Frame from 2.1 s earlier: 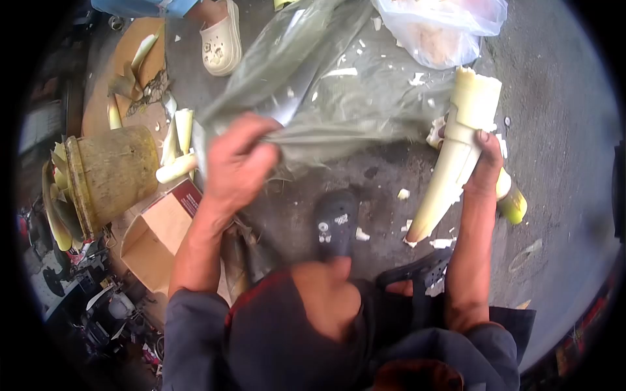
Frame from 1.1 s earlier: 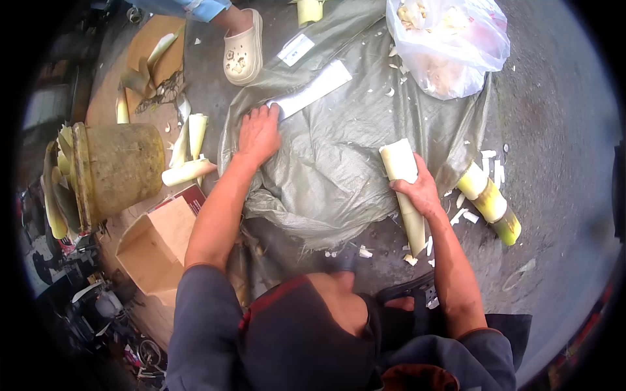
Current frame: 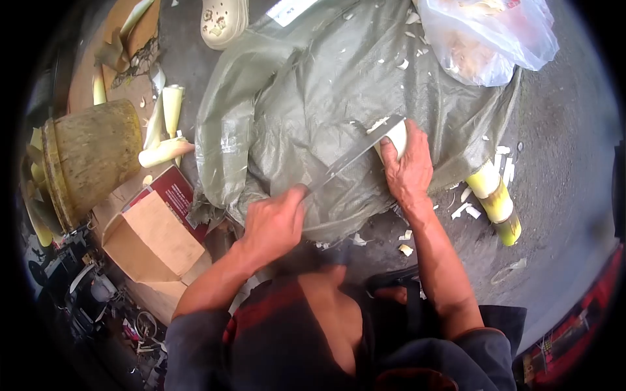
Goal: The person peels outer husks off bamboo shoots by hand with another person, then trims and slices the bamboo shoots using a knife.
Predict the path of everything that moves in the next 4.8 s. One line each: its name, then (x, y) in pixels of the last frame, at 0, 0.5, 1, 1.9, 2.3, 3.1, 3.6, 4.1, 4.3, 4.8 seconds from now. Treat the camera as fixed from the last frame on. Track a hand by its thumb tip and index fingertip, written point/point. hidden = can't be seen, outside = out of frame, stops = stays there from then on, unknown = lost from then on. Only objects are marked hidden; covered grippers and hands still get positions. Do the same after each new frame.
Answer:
peeled pale bamboo shoot: (393, 145) (388, 132) (395, 144) (407, 150) (406, 156) (414, 164) (406, 161) (412, 162) (414, 163) (415, 150)
large steel knife: (350, 156) (371, 154) (371, 140) (393, 124) (372, 141) (372, 92) (358, 155) (404, 118) (409, 112) (375, 155)
pile of curved bamboo slices: hidden hidden (359, 116) (359, 116) (359, 116) (353, 103) (374, 106) stops
left hand: (299, 205)/(302, 192) (315, 202)/(322, 187) (322, 189)/(325, 179) (343, 167)/(344, 159) (326, 191)/(327, 181) (335, 130)/(336, 117) (303, 196)/(308, 184) (354, 157)/(359, 142) (364, 147)/(368, 136) (318, 197)/(321, 187)
right hand: (385, 142)/(409, 121) (383, 143)/(404, 121) (385, 144)/(406, 120) (391, 142)/(420, 113) (390, 146)/(412, 118) (400, 142)/(420, 115) (385, 144)/(423, 117) (394, 143)/(424, 115) (396, 143)/(425, 113) (402, 144)/(424, 118)

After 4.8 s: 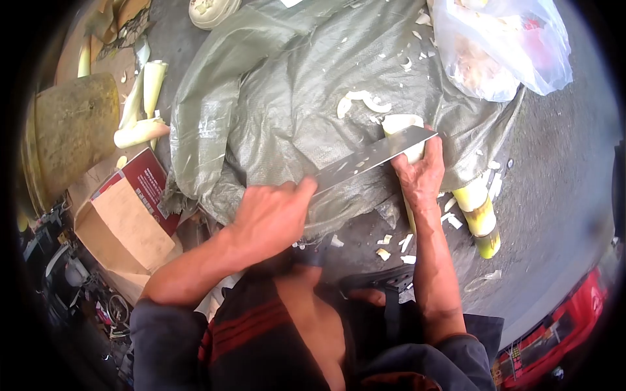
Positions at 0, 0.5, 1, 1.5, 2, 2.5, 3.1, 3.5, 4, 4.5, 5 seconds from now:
large steel knife: (368, 159) (414, 122) (371, 153) (399, 125) (407, 128) (365, 152) (416, 119) (385, 136) (386, 137) (403, 116) (379, 126)
left hand: (300, 198)/(305, 188) (359, 158)/(363, 141) (300, 195)/(308, 183) (339, 165)/(345, 153) (340, 167)/(344, 156) (303, 196)/(307, 183) (365, 154)/(369, 140) (320, 179)/(326, 164) (332, 179)/(333, 166) (355, 150)/(358, 140) (322, 165)/(323, 151)
right hand: (394, 149)/(421, 124) (391, 149)/(427, 121) (383, 156)/(420, 123) (389, 152)/(418, 124) (389, 158)/(419, 131) (389, 159)/(416, 131) (386, 157)/(428, 126) (390, 155)/(430, 125) (391, 156)/(421, 127) (395, 156)/(430, 125) (388, 155)/(417, 126)

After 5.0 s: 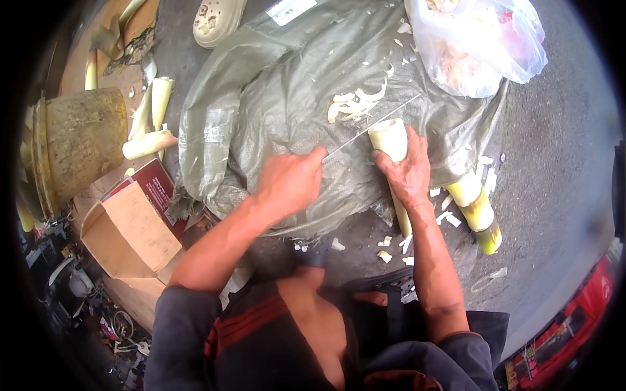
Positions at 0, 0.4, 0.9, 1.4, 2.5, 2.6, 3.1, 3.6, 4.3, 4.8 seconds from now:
large steel knife: (368, 128) (331, 89) (339, 138) (369, 140) (363, 147) (378, 135) (388, 122) (382, 143) (364, 152) (397, 118)
pile of curved bamboo slices: (354, 104) (334, 81) stops
left hand: (317, 167)/(318, 154) (291, 132)/(289, 123) (291, 185)/(291, 175) (314, 183)/(316, 174) (307, 190)/(311, 179) (320, 179)/(323, 169) (333, 160)/(335, 151) (323, 188)/(325, 180) (308, 196)/(311, 185) (343, 157)/(347, 148)

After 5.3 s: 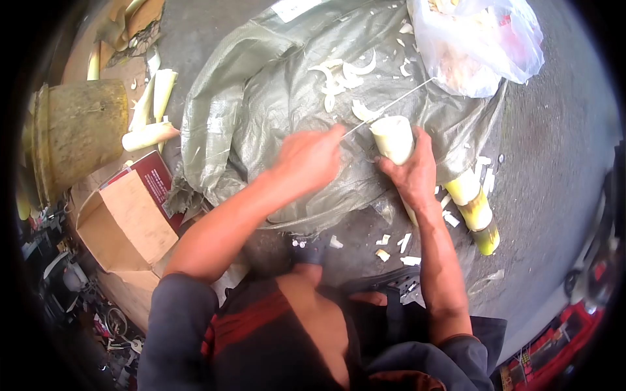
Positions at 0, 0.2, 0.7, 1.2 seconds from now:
large steel knife: (383, 109) (349, 145) (376, 129) (374, 120)
left hand: (333, 148)/(333, 137) (302, 182)/(307, 170) (325, 171)/(327, 163) (323, 164)/(325, 154)

